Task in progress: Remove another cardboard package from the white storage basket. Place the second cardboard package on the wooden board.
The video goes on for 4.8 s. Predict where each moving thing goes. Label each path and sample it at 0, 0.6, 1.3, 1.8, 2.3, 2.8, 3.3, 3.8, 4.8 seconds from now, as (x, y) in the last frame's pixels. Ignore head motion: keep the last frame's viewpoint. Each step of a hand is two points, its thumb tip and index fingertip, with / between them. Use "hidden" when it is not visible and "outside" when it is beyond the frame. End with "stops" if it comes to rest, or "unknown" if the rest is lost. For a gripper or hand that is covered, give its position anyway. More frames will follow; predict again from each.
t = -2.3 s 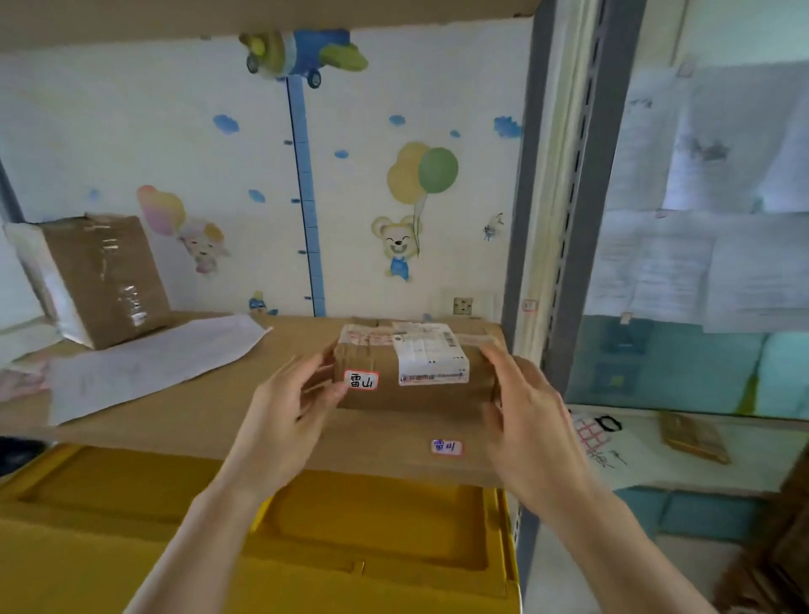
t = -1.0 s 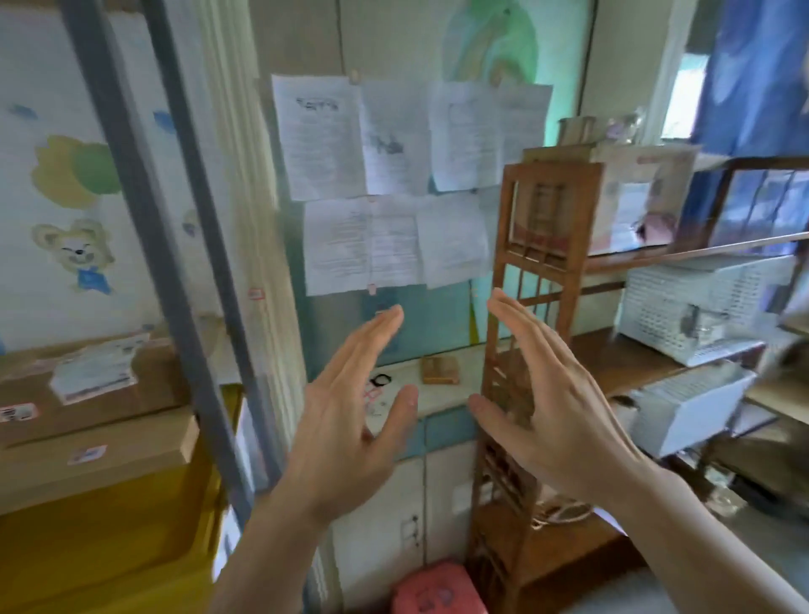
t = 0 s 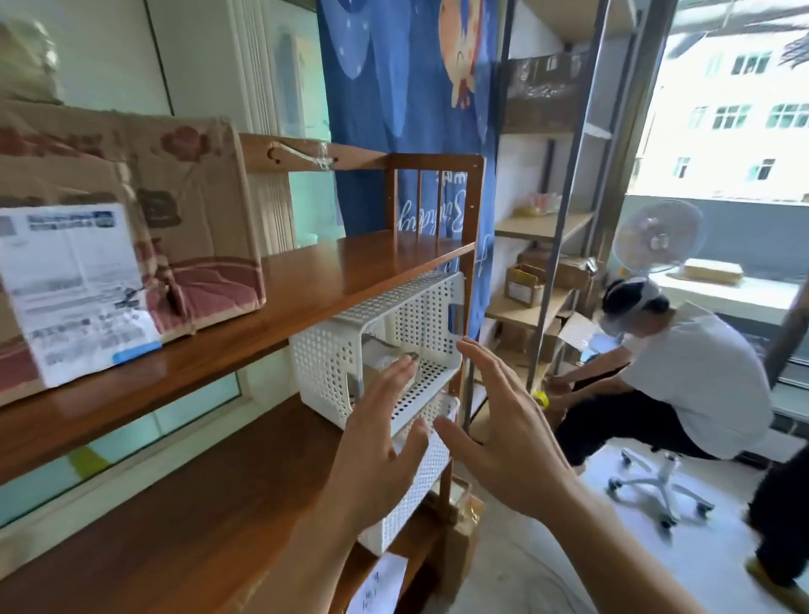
crumpled cardboard package with white label: (379, 360) (383, 364) (451, 417) outside hidden hidden hidden hidden hidden
left hand: (427, 410)/(417, 355) (386, 361)/(362, 363) (440, 457)/(417, 418) outside unknown
right hand: (432, 418)/(454, 338) (401, 361)/(405, 350) (477, 464)/(492, 425) outside/(377, 577) unknown

